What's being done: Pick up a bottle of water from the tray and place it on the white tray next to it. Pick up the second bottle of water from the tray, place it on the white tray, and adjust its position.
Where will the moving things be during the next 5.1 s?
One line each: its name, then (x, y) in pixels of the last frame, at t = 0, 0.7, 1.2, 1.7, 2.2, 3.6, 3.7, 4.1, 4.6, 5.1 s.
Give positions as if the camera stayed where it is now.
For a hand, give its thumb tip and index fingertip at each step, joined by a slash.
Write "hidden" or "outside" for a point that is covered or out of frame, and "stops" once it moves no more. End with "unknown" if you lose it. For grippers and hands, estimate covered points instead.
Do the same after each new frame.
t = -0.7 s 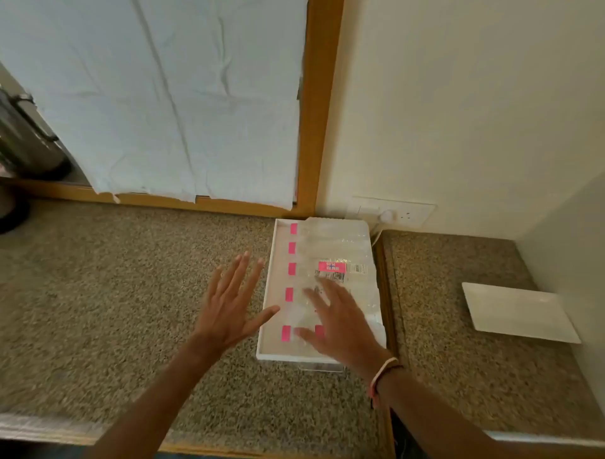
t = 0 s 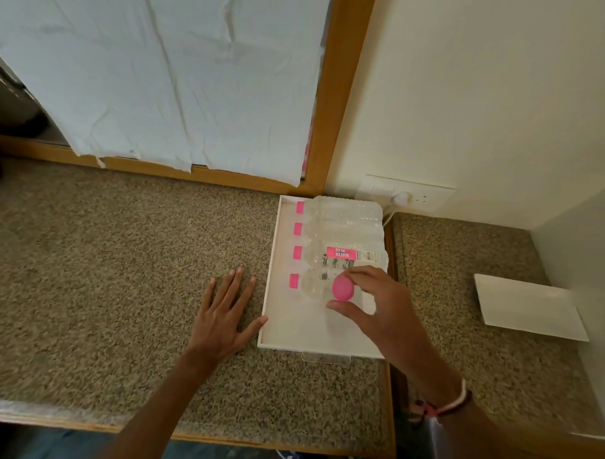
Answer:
clear water bottle with pink cap: (346, 302) (439, 294) (554, 283) (551, 290) stops
clear water bottle with pink cap: (330, 282) (330, 282) (330, 282) (330, 282) (330, 282) (354, 284) (356, 283) (361, 277) (380, 277) (534, 237)
left hand: (263, 315)/(251, 284) (330, 298)/(301, 249) (482, 304)/(452, 251) (485, 327)/(455, 283) (501, 322)/(466, 273) (269, 311)/(255, 282) (269, 310)/(255, 283) (269, 310)/(255, 283) (298, 299)/(272, 266) (434, 278)/(401, 232)
right hand: (327, 305)/(336, 281) (451, 287)/(443, 265) (571, 276)/(571, 255) (566, 290)/(567, 273) (573, 289)/(578, 264) (353, 280)/(368, 254) (356, 278)/(371, 252) (368, 267)/(377, 247) (394, 265)/(391, 242) (596, 226)/(586, 197)

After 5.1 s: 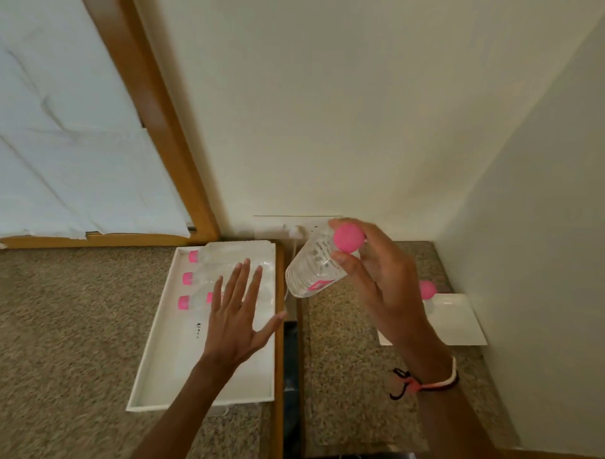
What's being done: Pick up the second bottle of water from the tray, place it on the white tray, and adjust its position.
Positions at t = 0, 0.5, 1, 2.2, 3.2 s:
clear water bottle with pink cap: (421, 298) (421, 298) (421, 298) (421, 298) (381, 302)
clear water bottle with pink cap: (319, 262) (475, 229) (482, 285) (463, 304) (430, 304)
small white rectangular tray: (435, 320) (435, 320) (435, 320) (427, 322) (393, 321)
left hand: (283, 310)/(259, 269) (368, 308)/(342, 268) (378, 337)/(355, 299) (384, 316)/(372, 288) (358, 330)/(354, 307)
right hand: (338, 248)/(338, 222) (513, 217)/(511, 194) (500, 275)/(497, 258) (474, 336)/(481, 320) (423, 333)/(426, 308)

